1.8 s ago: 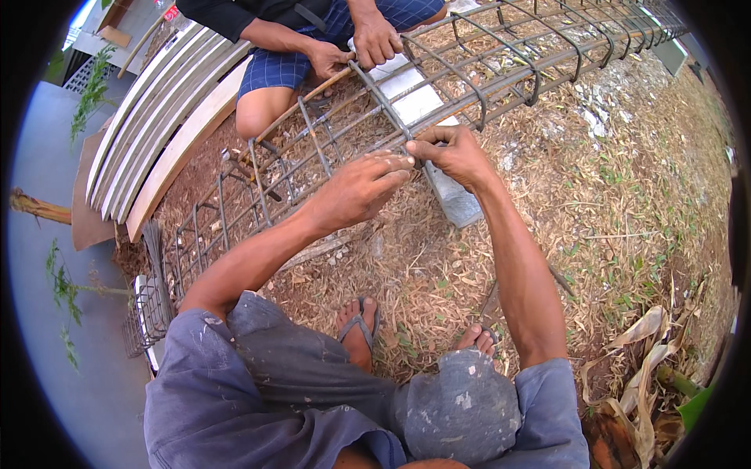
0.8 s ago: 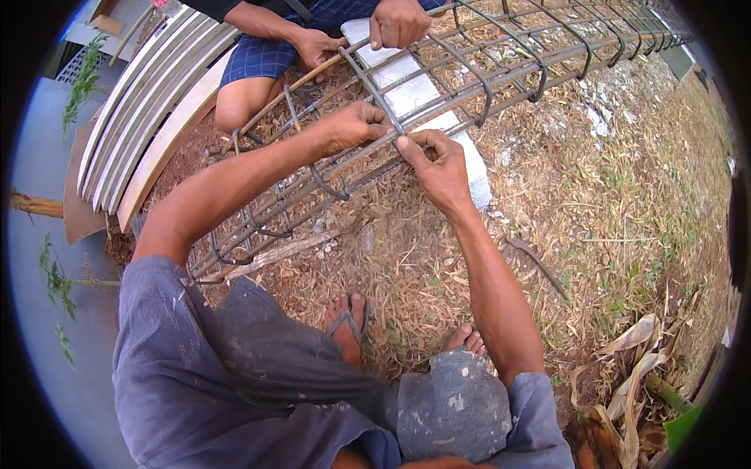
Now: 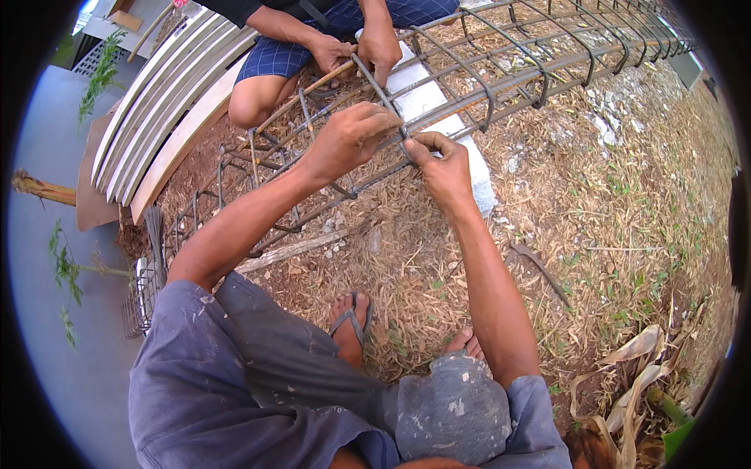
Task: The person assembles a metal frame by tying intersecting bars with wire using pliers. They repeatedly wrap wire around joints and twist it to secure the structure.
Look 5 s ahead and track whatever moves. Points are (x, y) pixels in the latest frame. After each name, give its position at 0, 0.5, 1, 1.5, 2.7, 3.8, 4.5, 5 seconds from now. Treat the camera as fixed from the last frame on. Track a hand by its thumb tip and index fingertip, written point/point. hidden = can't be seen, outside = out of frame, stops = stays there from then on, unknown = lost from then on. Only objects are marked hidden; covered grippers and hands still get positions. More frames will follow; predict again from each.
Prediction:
long-handled metal pliers: (537, 265) (537, 265) (537, 265) (537, 265) (509, 266) (382, 133) (360, 141) (333, 151)
thin tie wire: (404, 132) (410, 135) (423, 143) (426, 110) (447, 157) (436, 129) (470, 139) hidden
left hand: (384, 135)/(398, 121) (400, 135)/(407, 121) (417, 134)/(409, 118) (428, 137)/(414, 99) (382, 176)/(376, 161) (425, 142)/(451, 128) (451, 136)/(479, 123) (430, 97)/(444, 91)
right hand: (406, 142)/(409, 142) (412, 144)/(413, 142) (432, 156)/(431, 153) (436, 109)/(433, 111) (534, 266)/(537, 258) (540, 147)/(520, 115) (500, 117)/(489, 102) (477, 164)/(513, 109)

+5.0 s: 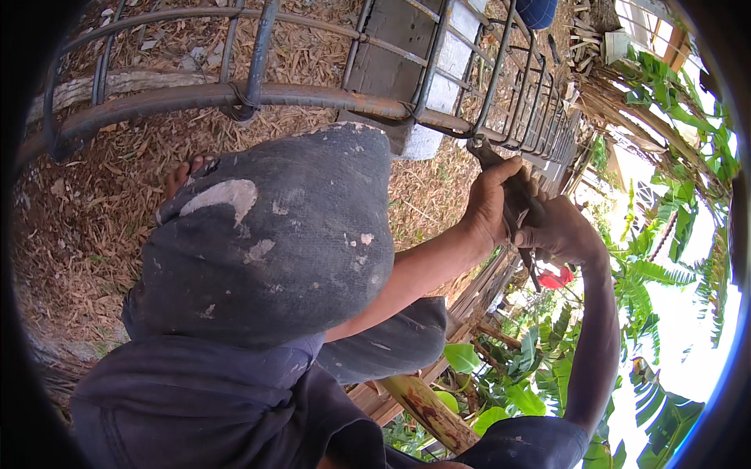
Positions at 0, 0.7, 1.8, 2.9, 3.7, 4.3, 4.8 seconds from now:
long-handled metal pliers: (514, 199) (533, 163) (497, 199) (493, 191) (495, 203) (509, 181) (490, 207)
left hand: (517, 155)/(527, 175) (532, 132)/(533, 145) (514, 165)/(513, 175) (524, 175)/(508, 185) (504, 163)/(516, 173) (525, 152)/(518, 157) (515, 164)/(508, 172)
right hand: (512, 247)/(521, 206) (562, 173)/(558, 161) (503, 230)/(498, 227) (495, 237)/(499, 227) (498, 245)/(502, 246) (521, 210)/(531, 203) (475, 249)/(471, 254)

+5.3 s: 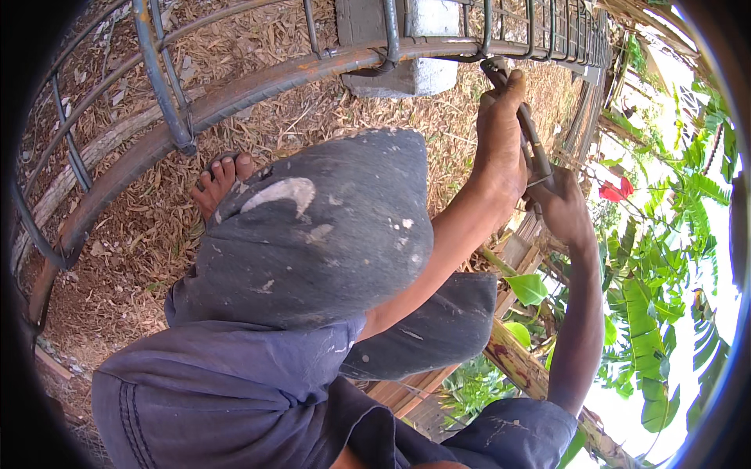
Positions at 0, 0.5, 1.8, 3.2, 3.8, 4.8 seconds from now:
long-handled metal pliers: (526, 131) (489, 154) (472, 119) stops
thin tie wire: (540, 182) (531, 198) (495, 94) (503, 37) (476, 34) (490, 41)
left hand: (511, 80)/(519, 100) (457, 88)/(463, 107) (527, 91)/(508, 83) (547, 34)/(517, 29) (490, 19)/(481, 15) (495, 36)/(484, 24)
right hand: (531, 186)/(524, 184) (506, 179)/(462, 174) (481, 102)/(471, 88) (490, 42)/(475, 26) (473, 44)/(470, 27) (496, 47)/(487, 48)

